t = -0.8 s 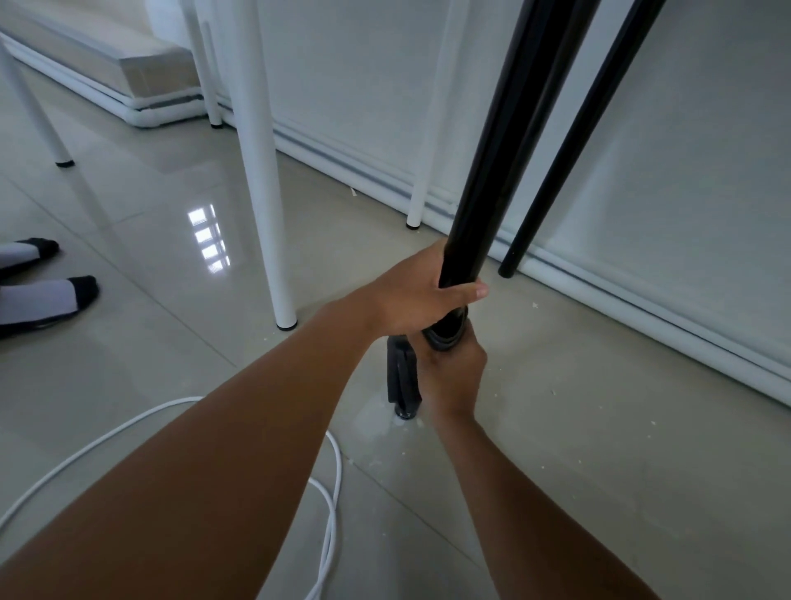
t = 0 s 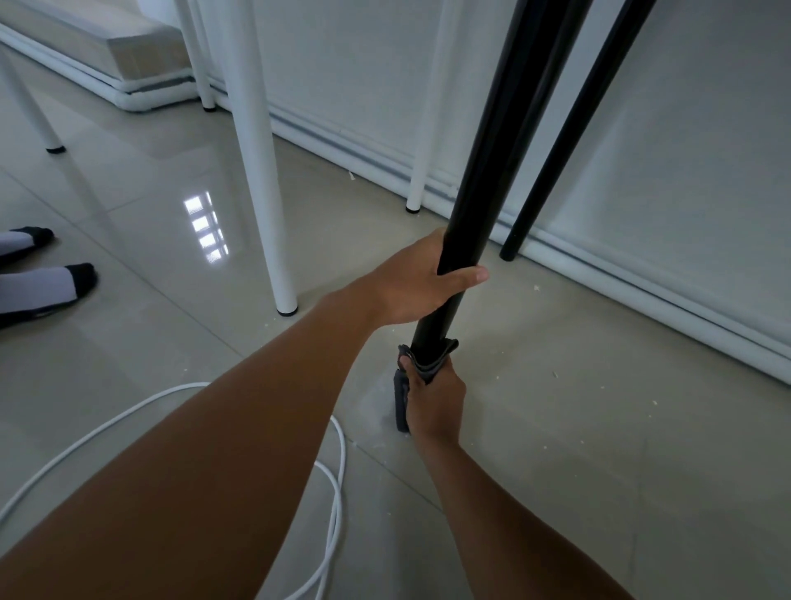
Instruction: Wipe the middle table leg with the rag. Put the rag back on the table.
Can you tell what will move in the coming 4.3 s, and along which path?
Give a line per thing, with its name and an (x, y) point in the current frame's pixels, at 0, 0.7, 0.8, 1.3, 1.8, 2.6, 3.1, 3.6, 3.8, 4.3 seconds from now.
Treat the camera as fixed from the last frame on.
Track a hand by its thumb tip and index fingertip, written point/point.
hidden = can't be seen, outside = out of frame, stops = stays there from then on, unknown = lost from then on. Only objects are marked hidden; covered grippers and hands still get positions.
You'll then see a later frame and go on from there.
dark gray rag: (412, 381) (421, 426) (422, 424) (466, 420) (490, 433) (480, 426) (553, 467) outside outside hidden
left hand: (485, 267)/(474, 255) (481, 267)/(469, 256) (474, 278)/(461, 270) (445, 407)/(450, 386) (483, 415)/(468, 406) (469, 414)/(455, 405) (532, 421)/(525, 402) outside outside unknown
right hand: (405, 358)/(415, 353) (419, 411)/(421, 413) (421, 409)/(424, 413) (458, 407)/(459, 387) (495, 405)/(489, 395) (524, 454)/(515, 448) (609, 466)/(600, 465) outside unknown

